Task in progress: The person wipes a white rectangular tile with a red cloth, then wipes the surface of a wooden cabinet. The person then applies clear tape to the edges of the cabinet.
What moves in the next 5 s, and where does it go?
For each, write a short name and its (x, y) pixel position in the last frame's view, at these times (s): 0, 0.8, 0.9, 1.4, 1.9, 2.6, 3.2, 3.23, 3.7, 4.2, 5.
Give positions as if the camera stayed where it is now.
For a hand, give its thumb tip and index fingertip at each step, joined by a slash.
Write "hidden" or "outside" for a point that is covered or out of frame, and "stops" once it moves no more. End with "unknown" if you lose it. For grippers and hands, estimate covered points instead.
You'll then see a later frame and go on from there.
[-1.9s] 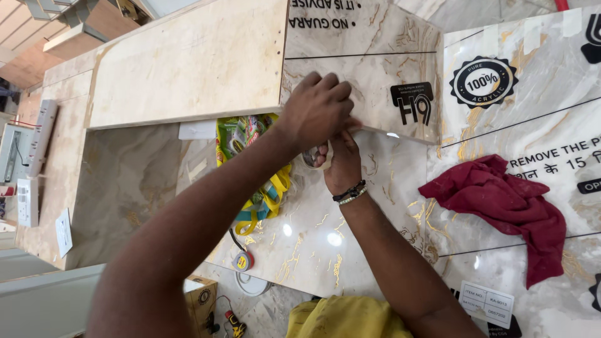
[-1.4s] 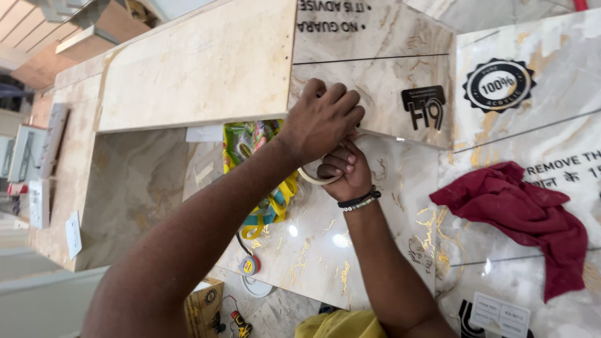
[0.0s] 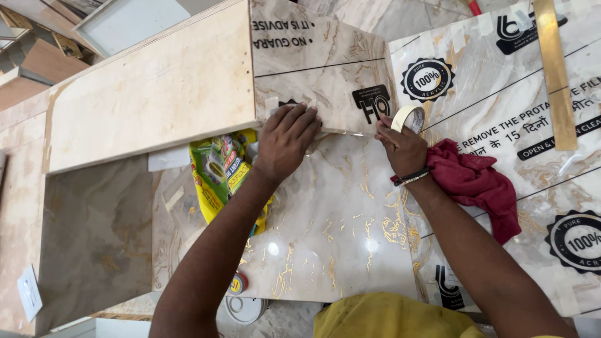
roll of cream masking tape: (408, 120) (362, 187) (357, 188) (321, 163) (317, 169) (378, 186) (369, 180) (368, 179) (339, 158) (357, 164) (389, 176)
left hand: (311, 131)/(316, 119) (369, 185)/(365, 173) (363, 174)/(358, 169) (351, 116)/(342, 105) (336, 142)/(344, 113) (340, 134)/(350, 109) (393, 136)/(384, 134) (394, 128)/(384, 125) (375, 109)/(365, 101) (361, 139)/(368, 109) (362, 128)/(369, 108)
right hand: (379, 131)/(379, 122) (359, 203)/(368, 154) (357, 194)/(358, 153) (335, 144)/(330, 146) (336, 139)/(331, 147) (391, 175)/(380, 159) (375, 166)/(372, 156) (372, 161)/(369, 157) (352, 145)/(348, 145) (353, 143)/(352, 151) (409, 161)/(394, 149)

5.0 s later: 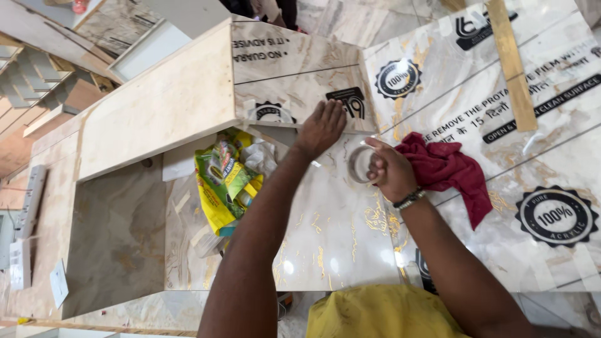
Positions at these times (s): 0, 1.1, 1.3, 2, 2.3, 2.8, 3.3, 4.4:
roll of cream masking tape: (363, 165) (345, 161) (340, 160) (330, 165) (336, 170) (347, 180) (373, 153) (346, 161)
left hand: (337, 124)/(342, 106) (361, 110)/(354, 98) (366, 118)/(360, 107) (356, 127)/(362, 106) (356, 127)/(362, 106) (358, 127)/(363, 108) (379, 152)/(375, 135) (377, 134)/(373, 118)
right hand: (378, 150)/(367, 141) (355, 143)/(347, 141) (352, 144)/(347, 143) (345, 144)/(338, 144) (335, 142)/(330, 141) (357, 163)/(347, 162) (369, 167)/(375, 138) (361, 145)/(355, 148)

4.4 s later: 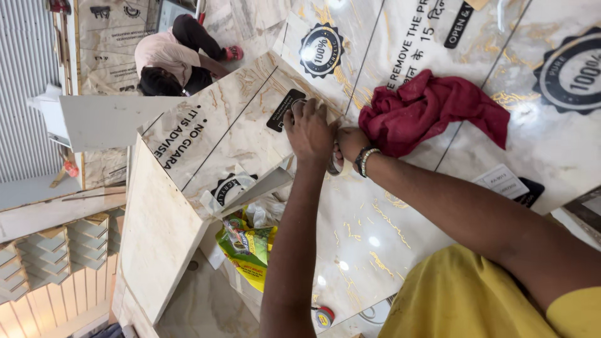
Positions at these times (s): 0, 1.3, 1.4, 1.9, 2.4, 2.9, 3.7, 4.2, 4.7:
roll of cream masking tape: (335, 160) (321, 187) (337, 200) (390, 272) (386, 334) (340, 292) (154, 216) (153, 215) (162, 213)
left hand: (339, 123)/(323, 112) (325, 122)/(322, 100) (327, 122)/(323, 101) (387, 278)/(372, 257) (374, 336)/(375, 326) (326, 298)/(321, 282) (137, 231)/(156, 223) (137, 229)/(157, 223) (143, 227)/(161, 219)
right hand: (337, 134)/(333, 142) (334, 169)/(327, 171) (351, 179)/(341, 181) (384, 259)/(371, 245) (266, 212)/(243, 183) (246, 186)/(231, 154) (260, 81)/(264, 51) (272, 58)/(268, 52) (262, 98)/(261, 73)

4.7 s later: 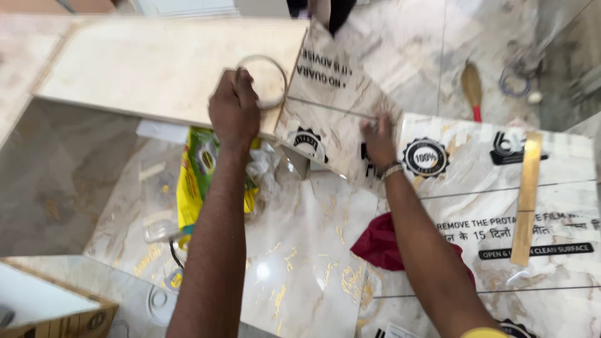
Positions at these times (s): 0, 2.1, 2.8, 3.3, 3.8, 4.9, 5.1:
roll of cream masking tape: (261, 83) (83, 330) outside outside outside (14, 47) (38, 38)
left hand: (241, 70)/(250, 82) (70, 329)/(85, 324) outside outside outside (1, 36)/(19, 33) (31, 26)/(43, 26)
right hand: (365, 118)/(382, 107) (150, 222)/(153, 204) outside outside outside (16, 65)/(14, 59) (36, 53)/(37, 47)

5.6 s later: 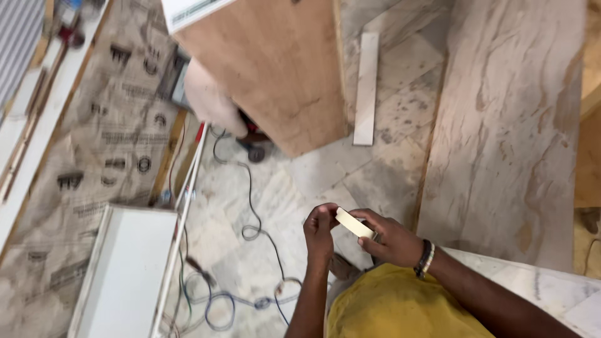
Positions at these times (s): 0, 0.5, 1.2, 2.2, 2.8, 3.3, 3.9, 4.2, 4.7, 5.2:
roll of cream masking tape: (355, 223) (406, 78) (444, 25) outside outside outside outside outside outside outside
left hand: (324, 206)/(334, 207) (336, 143)/(340, 146) (401, 23)/(406, 36) outside outside outside outside outside outside outside
right hand: (361, 241)/(350, 215) (406, 80)/(408, 73) (440, 21)/(445, 25) outside outside outside outside outside outside outside

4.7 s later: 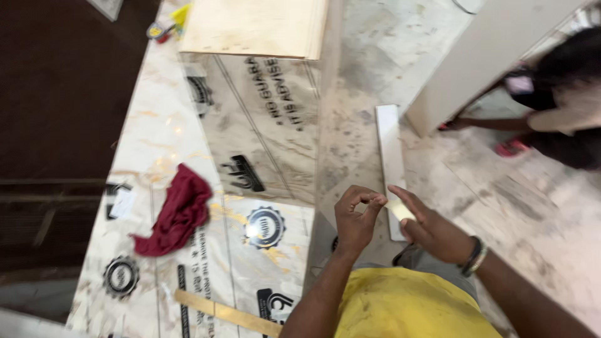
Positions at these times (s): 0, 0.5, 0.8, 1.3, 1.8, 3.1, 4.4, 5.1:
roll of cream masking tape: (400, 208) (354, 102) (346, 85) (334, 77) (333, 73) (351, 116) (330, 111) (352, 162)
left hand: (384, 199)/(380, 198) (300, 81)/(294, 85) (294, 74)/(286, 80) (295, 73)/(285, 84) (324, 71)/(296, 75) (272, 91)/(253, 87) (229, 145)/(199, 140) (243, 175)/(214, 172)
right hand: (400, 220)/(389, 189) (339, 96)/(338, 109) (334, 78)/(333, 97) (324, 72)/(325, 87) (329, 71)/(324, 78) (343, 98)/(317, 94) (309, 117)/(316, 102) (348, 174)/(340, 143)

